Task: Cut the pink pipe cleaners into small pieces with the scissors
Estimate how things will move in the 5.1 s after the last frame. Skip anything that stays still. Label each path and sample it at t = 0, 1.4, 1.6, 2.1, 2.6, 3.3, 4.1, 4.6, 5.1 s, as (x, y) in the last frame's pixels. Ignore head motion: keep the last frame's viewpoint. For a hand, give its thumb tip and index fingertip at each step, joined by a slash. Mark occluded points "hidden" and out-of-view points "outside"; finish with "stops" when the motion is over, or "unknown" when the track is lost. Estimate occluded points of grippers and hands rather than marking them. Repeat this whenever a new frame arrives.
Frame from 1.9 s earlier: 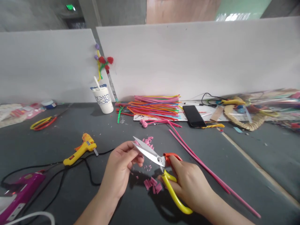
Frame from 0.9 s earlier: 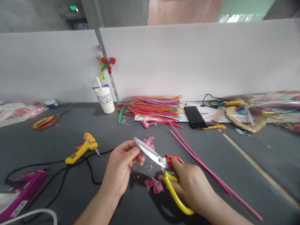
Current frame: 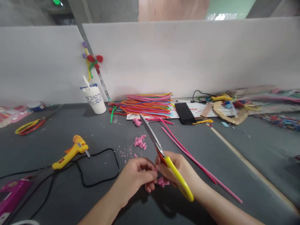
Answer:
yellow and red handled scissors: (164, 157) (163, 157) (156, 163) (154, 165) (154, 165) (154, 164) (164, 157) (168, 157) (157, 163)
short pink pipe cleaner piece: (156, 170) (145, 154) (133, 144) (124, 143) (124, 143) (124, 142) (155, 168) (156, 169) (132, 144)
left hand: (159, 172)/(157, 175) (147, 156)/(146, 157) (135, 149)/(135, 149) (126, 145)/(127, 144) (126, 145)/(127, 143) (126, 144)/(126, 144) (155, 170)/(156, 174) (158, 171)/(160, 176) (133, 148)/(134, 148)
right hand: (156, 167)/(158, 168) (157, 167)/(164, 167) (155, 172)/(161, 166) (150, 173)/(161, 169) (150, 173)/(161, 171) (152, 171)/(164, 172) (156, 165)/(161, 169) (155, 165)/(158, 169) (154, 172)/(161, 167)

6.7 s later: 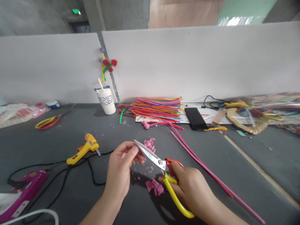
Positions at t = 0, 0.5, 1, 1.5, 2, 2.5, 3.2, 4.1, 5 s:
yellow and red handled scissors: (165, 171) (176, 157) stops
short pink pipe cleaner piece: (136, 144) (145, 149) (145, 145) (139, 151) (142, 143) hidden hidden hidden hidden
left hand: (138, 147)/(139, 148) (146, 150)/(146, 154) (145, 145)/(147, 148) (137, 150)/(138, 153) (141, 142)/(140, 147) (156, 160)/(148, 137) (145, 156)/(134, 136) (147, 174)/(159, 177) (156, 193)/(157, 192)
right hand: (161, 178)/(173, 180) (170, 162)/(182, 167) (174, 158)/(183, 164) (170, 159)/(181, 166) (170, 160)/(181, 166) (172, 159)/(182, 166) (172, 160)/(183, 166) (170, 159)/(182, 165) (172, 161)/(184, 166)

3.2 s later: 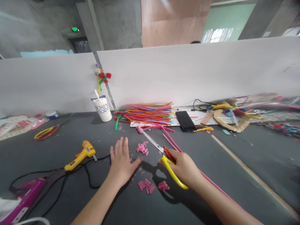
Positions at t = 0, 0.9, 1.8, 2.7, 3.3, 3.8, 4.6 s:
yellow and red handled scissors: (164, 154) (164, 153) (164, 154) (164, 154) (163, 154) (159, 159) (156, 170)
short pink pipe cleaner piece: hidden hidden hidden (140, 151) (147, 161) (156, 173) (132, 148)
left hand: (138, 158)/(128, 140) (139, 174)/(149, 175) (148, 191)/(148, 190) (144, 158)/(145, 155) (148, 163)/(147, 163) (157, 172)/(155, 174) (133, 152)/(134, 151)
right hand: (161, 159)/(171, 164) (159, 159)/(170, 164) (161, 160)/(172, 164) (162, 161)/(171, 164) (160, 162)/(168, 166) (155, 169)/(159, 171) (154, 175)/(161, 176)

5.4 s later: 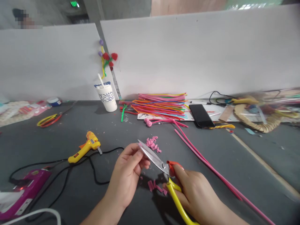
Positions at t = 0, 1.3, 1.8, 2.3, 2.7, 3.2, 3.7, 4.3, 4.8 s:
yellow and red handled scissors: (169, 176) (183, 162) (180, 164) (170, 169) (166, 172) (166, 173) (166, 173) (168, 171) (184, 161)
short pink pipe cleaner piece: (141, 146) (163, 165) (174, 177) (143, 147) (139, 146) (138, 145) (138, 145) (138, 145) (172, 175)
left hand: (144, 150)/(145, 150) (164, 167)/(166, 173) (178, 179)/(177, 183) (146, 151)/(146, 150) (141, 150)/(143, 150) (140, 149)/(142, 147) (140, 149)/(142, 147) (142, 150)/(144, 149) (174, 177)/(175, 184)
right hand: (164, 184)/(173, 181) (171, 169)/(172, 171) (170, 172)/(175, 177) (167, 180)/(173, 173) (162, 182)/(170, 175) (163, 183)/(170, 176) (162, 182)/(171, 179) (164, 180)/(176, 182) (170, 170)/(173, 173)

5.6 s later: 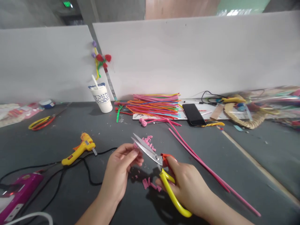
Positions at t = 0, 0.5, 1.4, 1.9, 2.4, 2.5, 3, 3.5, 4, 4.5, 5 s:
yellow and red handled scissors: (162, 166) (159, 170) (158, 170) (159, 170) (174, 161) (173, 160) (172, 159) (173, 160) (161, 167) (160, 170) (160, 170)
short pink pipe cleaner piece: (135, 147) (130, 145) (129, 146) (129, 145) (160, 168) (162, 171) (165, 175) (164, 170) (131, 144) stops
left hand: (139, 150)/(139, 150) (133, 149)/(134, 151) (132, 149)/(133, 151) (132, 149)/(133, 150) (162, 170)/(161, 173) (165, 174)/(165, 179) (167, 176)/(164, 178) (166, 171)/(164, 176) (134, 146)/(136, 146) (135, 148)/(137, 149) (135, 148)/(136, 149)
right hand: (159, 177)/(165, 168) (156, 179)/(164, 172) (157, 179)/(165, 175) (157, 179)/(167, 178) (162, 167)/(164, 172) (162, 168)/(164, 172) (164, 169)/(168, 174) (163, 166)/(168, 173) (157, 178)/(163, 170) (156, 179)/(162, 170) (155, 180)/(163, 171)

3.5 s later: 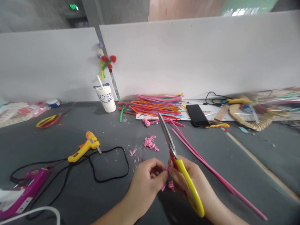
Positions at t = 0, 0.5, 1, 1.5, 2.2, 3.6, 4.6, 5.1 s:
yellow and red handled scissors: (176, 159) (165, 167) (164, 169) (163, 169) (162, 170) (178, 159) (163, 169) (162, 170)
short pink pipe cleaner piece: (167, 169) (135, 143) (136, 144) (136, 144) (135, 145) (168, 175) (138, 145) (135, 144)
left hand: (170, 171)/(167, 175) (138, 145)/(140, 145) (139, 147)/(141, 148) (139, 147)/(141, 148) (138, 148)/(139, 149) (169, 174)/(172, 181) (140, 150)/(140, 151) (138, 149)/(138, 150)
right hand: (167, 165)/(171, 172) (161, 177)/(166, 169) (159, 179)/(165, 170) (159, 179)/(167, 171) (159, 179)/(167, 173) (165, 170)/(168, 174) (160, 179)/(166, 169) (159, 179)/(168, 174)

